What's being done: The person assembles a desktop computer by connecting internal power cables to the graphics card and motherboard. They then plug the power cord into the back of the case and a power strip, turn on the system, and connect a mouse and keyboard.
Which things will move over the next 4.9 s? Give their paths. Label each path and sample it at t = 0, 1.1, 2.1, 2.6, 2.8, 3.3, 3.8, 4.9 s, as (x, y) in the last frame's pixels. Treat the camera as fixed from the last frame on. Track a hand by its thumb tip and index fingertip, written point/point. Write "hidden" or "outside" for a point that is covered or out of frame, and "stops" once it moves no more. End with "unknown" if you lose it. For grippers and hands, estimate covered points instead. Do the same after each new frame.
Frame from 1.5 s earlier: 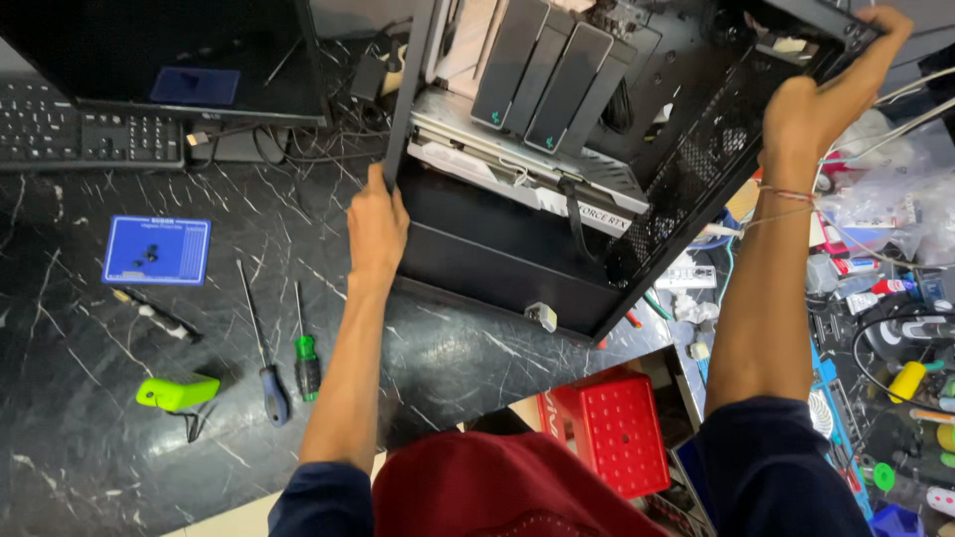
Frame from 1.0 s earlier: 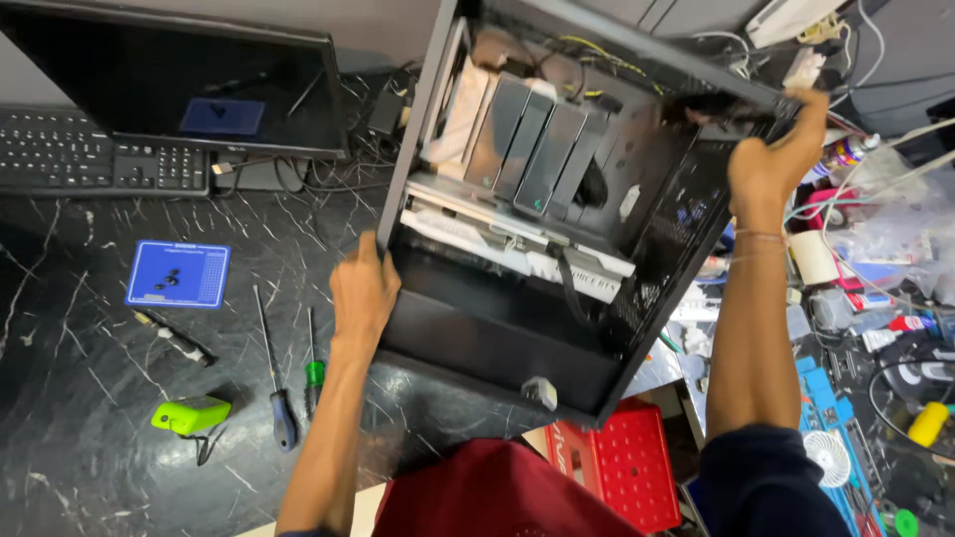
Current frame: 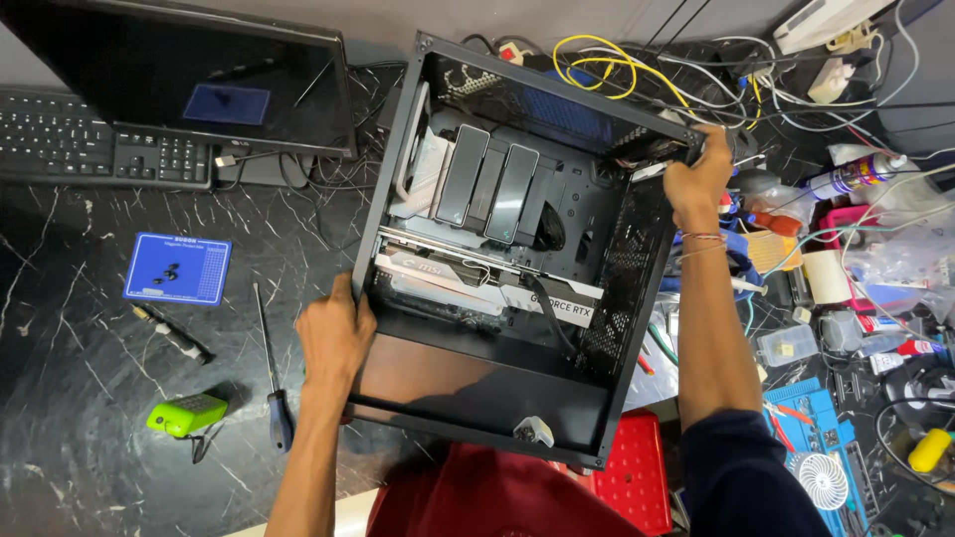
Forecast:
small clear plastic screw box: (534, 433) (534, 433) (526, 410) (516, 407) (513, 406) (508, 401) (505, 372) (472, 352)
left hand: (363, 298)/(351, 286) (362, 270)/(351, 254) (505, 398)/(510, 387) (504, 397)/(511, 390) (500, 395)/(508, 389) (503, 393)/(508, 379) (523, 390)/(516, 340) (487, 386)/(480, 345)
right hand: (678, 161)/(690, 131) (663, 167)/(669, 138) (550, 413)/(515, 385) (550, 413)/(526, 384) (545, 413)/(526, 383) (544, 411)/(533, 378) (532, 395)/(538, 359) (523, 381)/(522, 369)

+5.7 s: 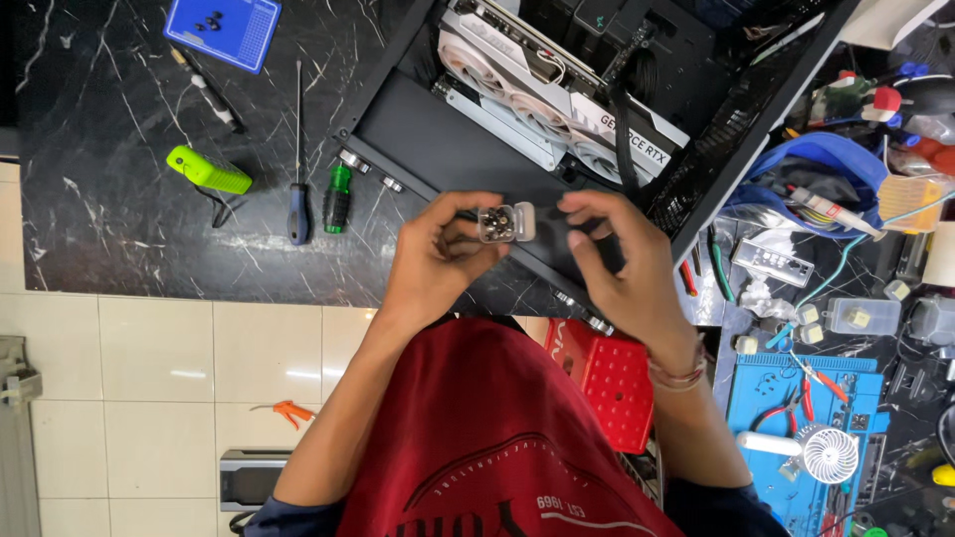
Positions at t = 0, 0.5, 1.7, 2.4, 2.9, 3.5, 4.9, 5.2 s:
small clear plastic screw box: (501, 224) (491, 244) (456, 228) (457, 223) (456, 224) (454, 222) (474, 211) (480, 211)
left hand: (507, 253)/(498, 201) (497, 276)/(483, 229) (463, 260)/(451, 215) (466, 253)/(452, 210) (465, 255)/(451, 211) (462, 253)/(450, 209) (481, 237)/(471, 190) (487, 238)/(477, 193)
right hand: (570, 234)/(565, 198) (563, 272)/(557, 283) (529, 239)/(514, 228) (509, 236)/(503, 235) (511, 218)/(504, 208) (498, 193)/(488, 201) (488, 189)/(504, 142) (497, 194)/(500, 165)

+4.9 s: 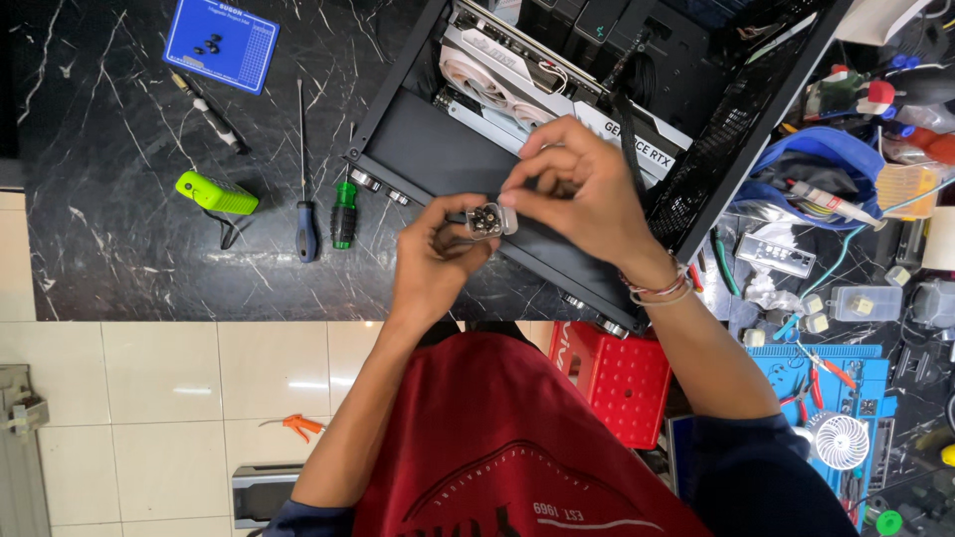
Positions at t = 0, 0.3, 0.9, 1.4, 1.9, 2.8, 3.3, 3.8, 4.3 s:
small clear plastic screw box: (486, 221) (493, 221) (559, 241) (525, 231) (486, 219) (370, 196) (290, 225) (131, 223) (132, 230)
left hand: (495, 246)/(483, 200) (502, 247)/(490, 203) (561, 266)/(557, 219) (528, 258)/(521, 212) (496, 248)/(483, 201) (396, 226)/(375, 177) (285, 256)/(272, 212) (134, 242)/(111, 211) (138, 233)/(144, 228)
right hand: (504, 200)/(518, 153) (513, 205)/(516, 176) (612, 280)/(607, 287) (588, 263)/(582, 270) (535, 234)/(522, 234) (384, 199)/(384, 179) (283, 238)/(308, 216) (153, 229)/(159, 205) (177, 237)/(183, 225)

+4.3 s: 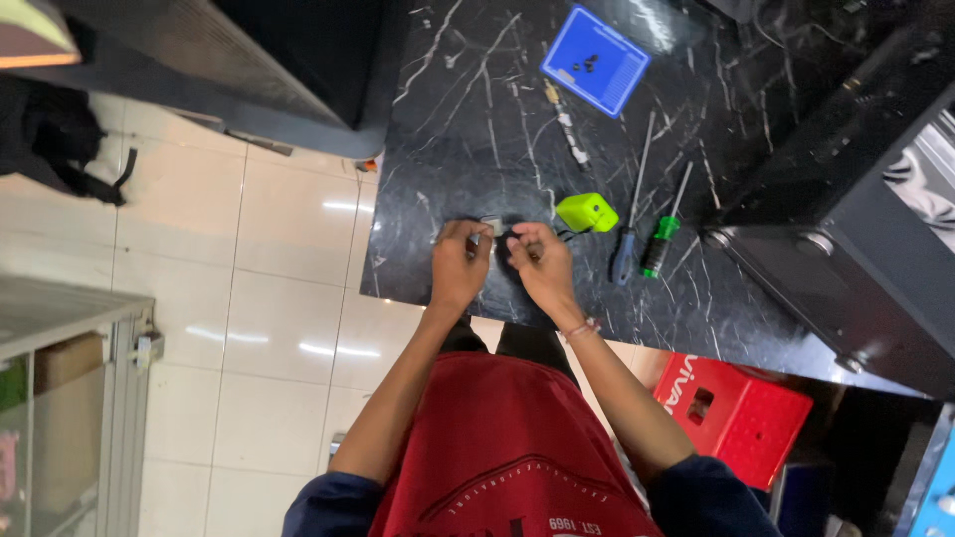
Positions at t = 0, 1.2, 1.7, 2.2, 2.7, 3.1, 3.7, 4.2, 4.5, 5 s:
black desktop computer case: (880, 224) outside outside outside outside outside outside outside outside outside
left hand: (488, 233)/(487, 227) (871, 98)/(878, 58) (886, 102)/(898, 73) (913, 134)/(944, 89) (877, 142)/(913, 88) (875, 158)/(908, 99) (881, 166)/(935, 95) (890, 185)/(937, 111) (915, 153)/outside (916, 161)/outside
right hand: (514, 241)/(514, 229) outside outside outside outside outside outside outside outside outside

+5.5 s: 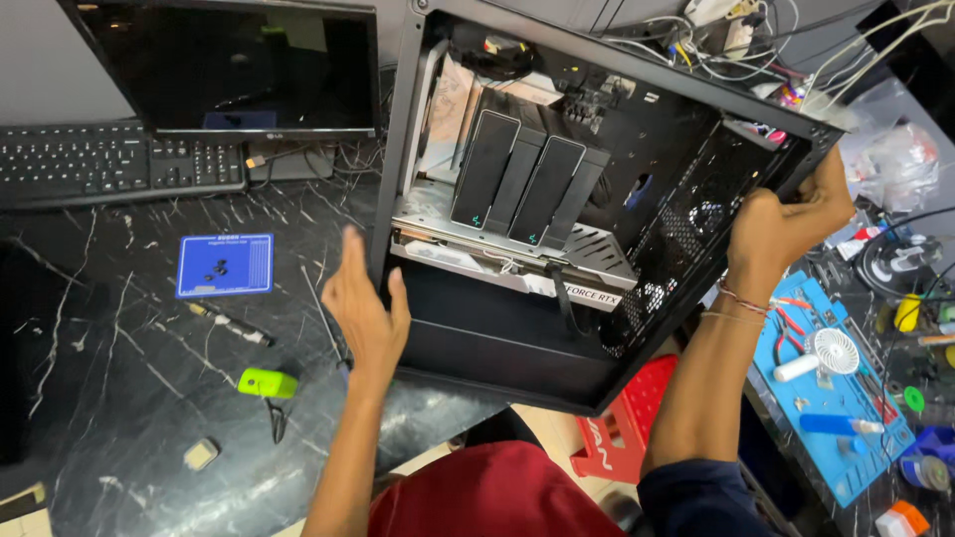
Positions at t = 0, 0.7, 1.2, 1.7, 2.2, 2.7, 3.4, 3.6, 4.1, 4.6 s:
black desktop computer case: (575, 216) (578, 251) (605, 217) (615, 223) (610, 216) (547, 220) stops
left hand: (394, 271)/(358, 239) (362, 310)/(361, 291) (394, 271)/(383, 246) (404, 271)/(393, 252) (439, 278)/(384, 251) (430, 307)/(409, 286) (380, 335)/(383, 329) (348, 324)/(351, 318) (313, 266)/(321, 259) (301, 279)/(309, 272)
right hand: (766, 195)/(775, 155) (777, 287)/(824, 232) (757, 302)/(849, 262) (758, 297)/(839, 263) (749, 308)/(839, 267) (699, 340)/(677, 339) (487, 335)/(485, 308) (437, 324)/(425, 307) (369, 269)/(353, 287) (349, 290)/(346, 273)

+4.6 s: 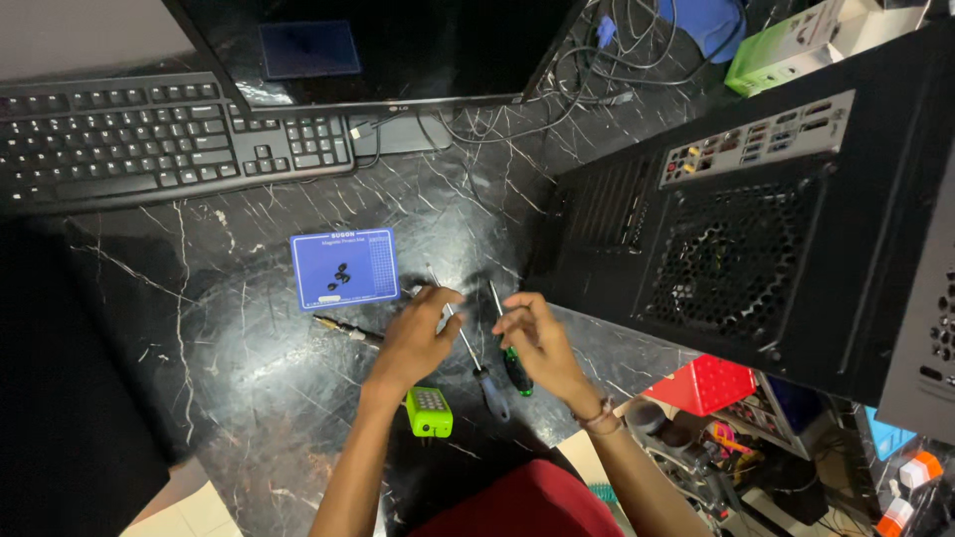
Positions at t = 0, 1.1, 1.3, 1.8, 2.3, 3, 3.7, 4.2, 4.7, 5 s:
black power cord with plug: hidden (628, 48) (621, 58) (623, 100) (580, 151) (545, 199) (543, 191) (545, 199) (555, 200) (559, 202)
left hand: (459, 318)/(461, 303) (603, 139)/(601, 128) (605, 127)/(607, 113) (610, 123)/(612, 105) (564, 156)/(573, 144) (539, 196)/(544, 194) (532, 192)/(542, 186) (537, 201)/(543, 190) (541, 201)/(554, 190) (544, 204)/(561, 193)
right hand: (512, 329)/(506, 308) (687, 24)/(643, 38) (665, 65)/(645, 76) (649, 119)/(637, 93) (632, 95)/(613, 94) (633, 91)/(627, 102) (581, 106)/(585, 119) (589, 132)/(596, 137) (645, 159)/(644, 170) (625, 156)/(629, 175)

